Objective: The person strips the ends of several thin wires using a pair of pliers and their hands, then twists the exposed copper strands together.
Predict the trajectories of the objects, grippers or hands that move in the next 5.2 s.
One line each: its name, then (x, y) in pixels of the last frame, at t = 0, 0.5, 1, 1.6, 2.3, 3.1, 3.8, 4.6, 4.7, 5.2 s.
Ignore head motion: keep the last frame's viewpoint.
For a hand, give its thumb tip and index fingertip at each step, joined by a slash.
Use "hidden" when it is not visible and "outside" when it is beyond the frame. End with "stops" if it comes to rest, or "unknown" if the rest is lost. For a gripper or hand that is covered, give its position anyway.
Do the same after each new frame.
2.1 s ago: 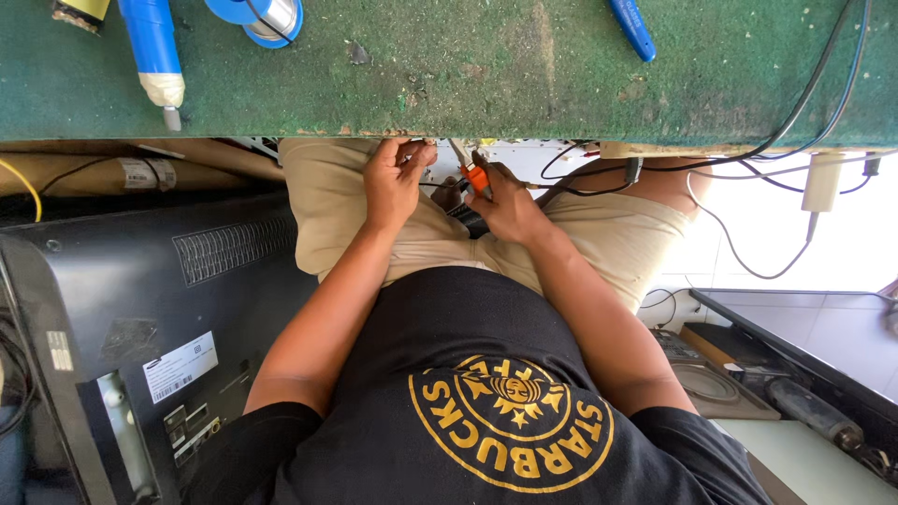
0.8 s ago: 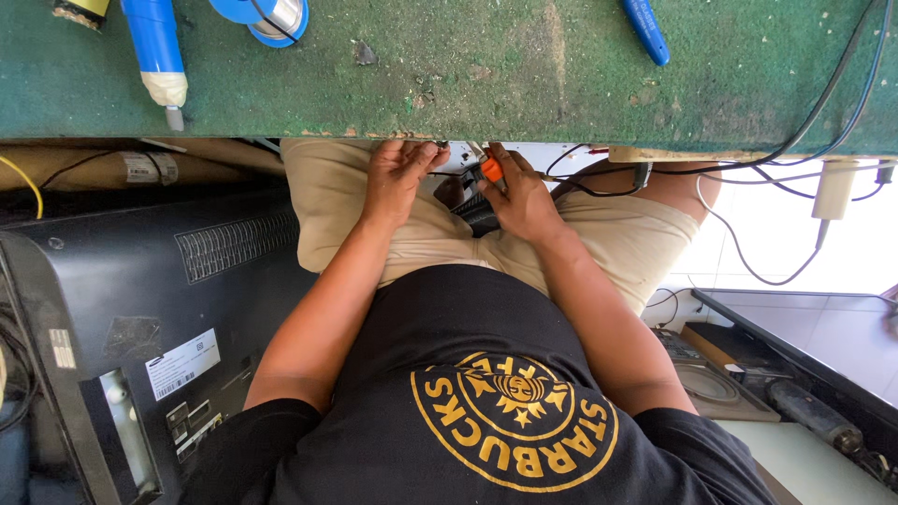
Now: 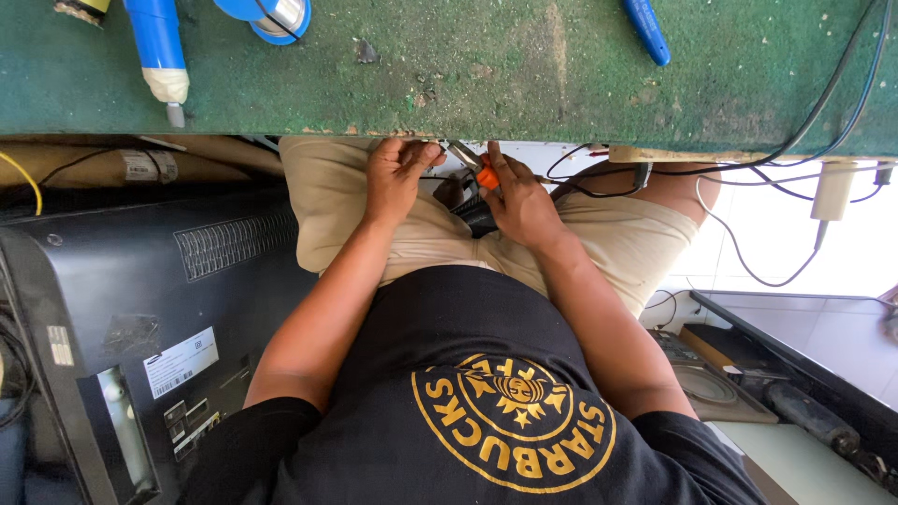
orange-handled pliers: (485, 177) (483, 176) (485, 181) (480, 188) (490, 168) (482, 169) (480, 170) (466, 175) (464, 175) (471, 169)
left hand: (434, 147)/(430, 144) (440, 151)/(434, 140) (442, 153)/(430, 140) (441, 146)/(431, 170) (428, 141)/(432, 141) (438, 147)/(434, 147) (447, 150)/(442, 146) (434, 150)/(427, 148) stops
right hand: (480, 190)/(489, 142) (479, 189)/(487, 141) (477, 193)/(477, 151) (477, 201)/(470, 164) (481, 183)/(499, 177) (474, 180)/(482, 172) (474, 184)/(479, 168) (460, 190)/(464, 162) (458, 194)/(462, 162) (458, 192)/(466, 154)

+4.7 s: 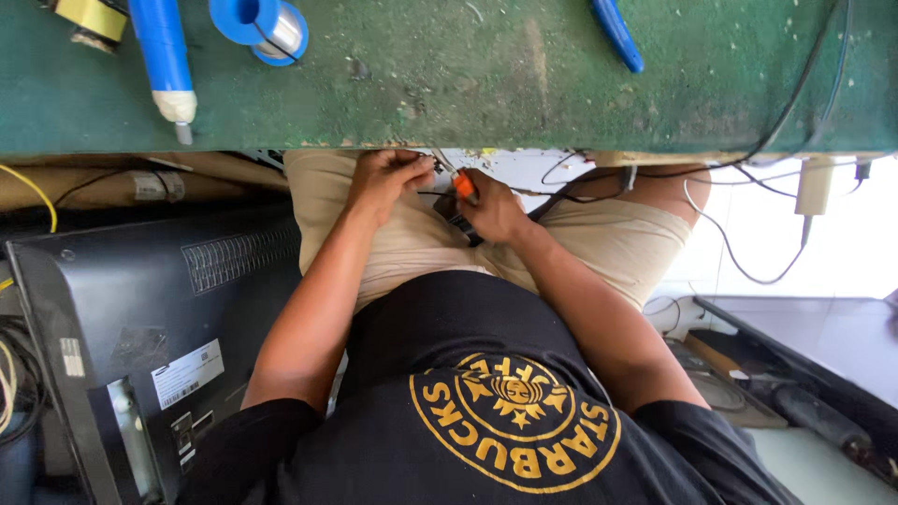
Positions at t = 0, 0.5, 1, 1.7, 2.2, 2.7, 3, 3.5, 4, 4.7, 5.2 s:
orange-handled pliers: (463, 185) (470, 180) (464, 188) (492, 182) (504, 227) (520, 241) (512, 245) (518, 238) (509, 243) (518, 243) (514, 256)
small coil component with thin copper wires: (427, 161) (434, 161) (436, 158) (428, 159) (446, 190) (451, 194) (456, 202) (455, 209) (457, 211) (455, 209) (447, 215)
left hand: (431, 160)/(425, 159) (427, 161)/(423, 159) (430, 156)/(427, 155) (436, 170)/(421, 156) (446, 191)/(453, 201) (434, 196)/(444, 180) (447, 211)/(448, 193) (449, 216)/(446, 195) (452, 214)/(450, 205) (443, 209)/(450, 193) (451, 225)/(438, 203)
right hand: (458, 204)/(461, 174) (457, 202)/(465, 165) (455, 214)/(458, 182) (476, 200)/(491, 151) (490, 246)/(496, 187) (500, 260)/(514, 200) (493, 261)/(507, 188) (494, 249)/(509, 189) (492, 263)/(502, 190) (496, 253)/(506, 190) (495, 269)/(510, 197)

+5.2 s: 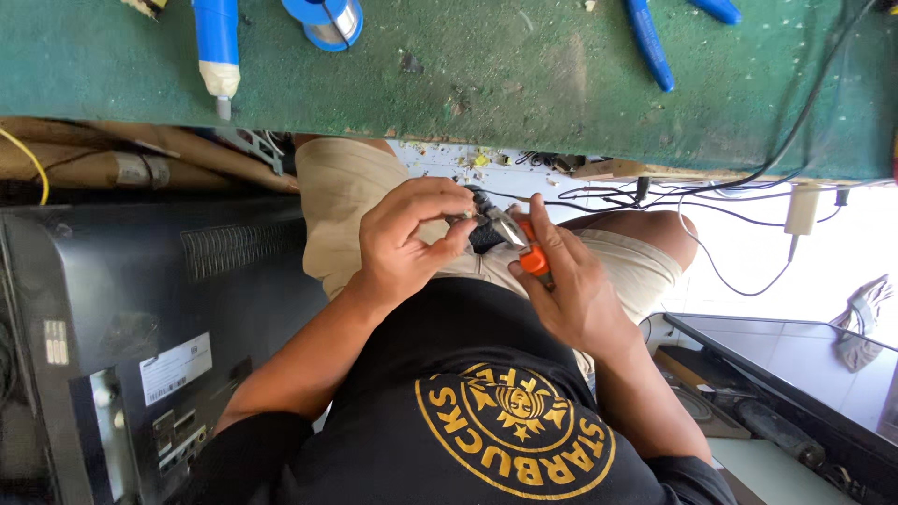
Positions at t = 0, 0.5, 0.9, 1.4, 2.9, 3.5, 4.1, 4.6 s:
orange-handled pliers: (530, 255) (638, 209) (540, 225) (545, 220) (815, 97) stops
blue-handled wire cutters: (665, 25) (665, 25) (665, 25) (665, 25) (631, 40) (575, 228) (516, 240) (517, 245)
small coil component with thin copper wires: (473, 210) (457, 196) (468, 209) (487, 233) (478, 222) (489, 209) (490, 222) (498, 224)
left hand: (475, 220)/(466, 198) (452, 191)/(451, 180) (480, 221)/(465, 196) (496, 231)/(488, 220) (480, 232)/(467, 230) (492, 212)/(491, 210) (490, 214)/(487, 219) (501, 220)/(494, 223)
right hand: (510, 268)/(531, 198) (600, 221)/(642, 144) (505, 248)/(512, 232) (506, 230)/(516, 222) (618, 43)/(674, 14) (573, 258)/(547, 271) (515, 254)/(501, 269) (522, 251)/(520, 297)

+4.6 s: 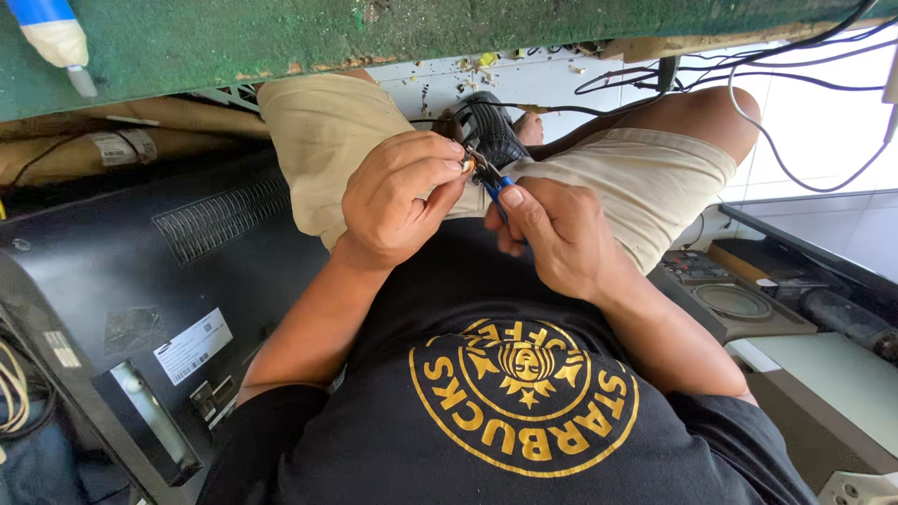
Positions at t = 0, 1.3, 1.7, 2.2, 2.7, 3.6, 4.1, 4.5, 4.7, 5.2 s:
blue-handled wire cutters: (495, 185) (540, 138) (541, 129) (501, 178) (500, 174) (545, 172) (532, 178) (534, 180) (535, 148) (540, 171)
small coil component with thin copper wires: (467, 163) (454, 182) (429, 178) (437, 186) (439, 193) (467, 196) (459, 165) (483, 183) (490, 178) (490, 190)
left hand: (471, 156)/(460, 163) (475, 174)/(472, 135) (460, 161)/(451, 157) (456, 157)/(454, 158) (460, 162)/(458, 163) (494, 210)/(477, 168) (473, 185)/(457, 139) (481, 203)/(475, 161) (492, 198)/(491, 159) (483, 203)/(476, 163)
right hand: (506, 189)/(513, 244) (507, 162)/(502, 157) (532, 147)/(512, 142) (498, 181)/(475, 206) (504, 178)/(492, 215) (506, 190)/(515, 177) (501, 203)/(516, 190) (487, 201)/(500, 169) (490, 197)/(498, 175) (490, 211)/(501, 163)

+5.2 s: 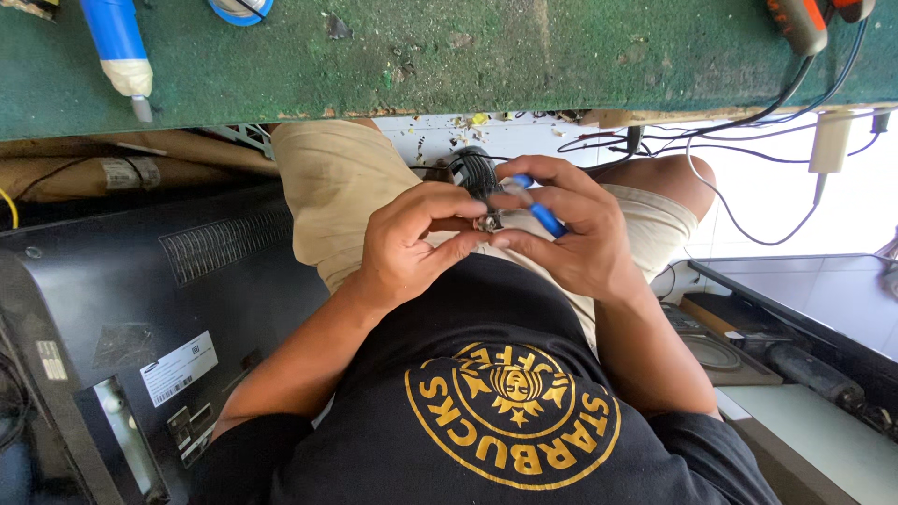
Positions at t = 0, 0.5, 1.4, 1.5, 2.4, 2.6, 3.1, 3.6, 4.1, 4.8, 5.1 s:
blue-handled wire cutters: (535, 205) (517, 184) (531, 205) (533, 207) (530, 208) (537, 199) (518, 210) (500, 213) (507, 194) (523, 205) (511, 181)
small coil component with thin copper wires: (488, 223) (484, 225) (477, 216) (478, 214) (470, 213) (468, 217) (451, 209) (457, 211) (443, 203) (468, 209) (479, 214)
left hand: (481, 235)/(477, 199) (475, 226)/(482, 232) (472, 228)/(467, 193) (471, 228)/(471, 196) (475, 232)/(461, 208) (478, 231)/(459, 187) (463, 206)/(457, 194) (465, 206)/(463, 197) (460, 205)/(447, 190) (465, 221)/(466, 198) (476, 224)/(475, 177)
right hand: (487, 242)/(499, 201) (487, 220)/(486, 207) (484, 228)/(492, 204) (488, 222)/(496, 207) (483, 223)/(490, 207) (496, 210)/(496, 199) (512, 224)/(494, 228) (500, 225)/(485, 241) (511, 198)/(513, 242) (480, 221)/(484, 205) (484, 221)/(487, 204)

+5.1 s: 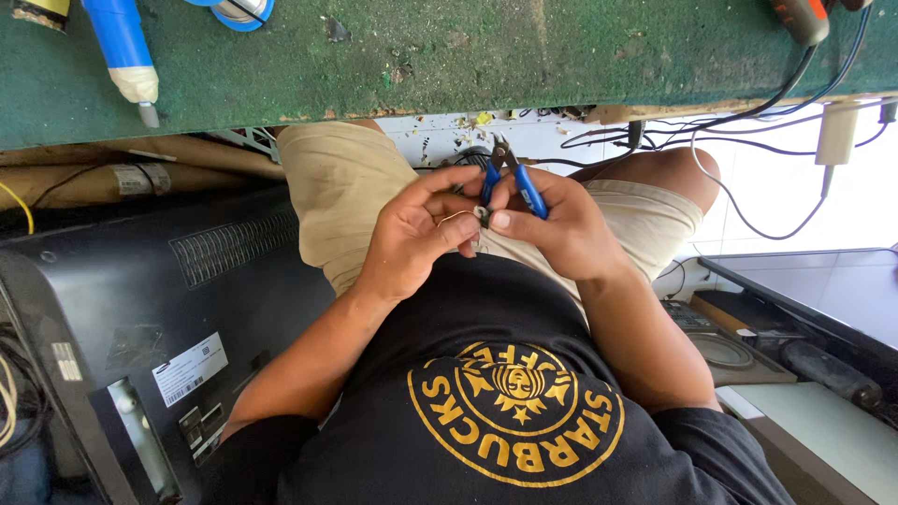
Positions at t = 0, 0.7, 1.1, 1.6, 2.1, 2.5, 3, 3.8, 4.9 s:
blue-handled wire cutters: (511, 180) (520, 173) (530, 189) (522, 199) (542, 175) (528, 174) (545, 194) (508, 245) (483, 229)
small coil component with thin copper wires: (480, 213) (476, 206) (476, 208) (479, 213) (476, 210) (480, 213) (479, 212) (457, 205) (452, 192)
left hand: (477, 223)/(476, 176) (466, 212)/(469, 192) (474, 219)/(466, 185) (472, 218)/(477, 194) (480, 219)/(467, 192) (477, 221)/(472, 200) (472, 222)/(466, 187) (443, 204)/(452, 193) (438, 191)/(442, 186)
right hand: (485, 220)/(488, 204) (489, 206)/(487, 204) (494, 211)/(495, 203) (488, 218)/(496, 201) (483, 232)/(498, 178) (495, 215)/(494, 196) (487, 224)/(502, 206) (529, 229)/(515, 278) (479, 208)/(506, 259)

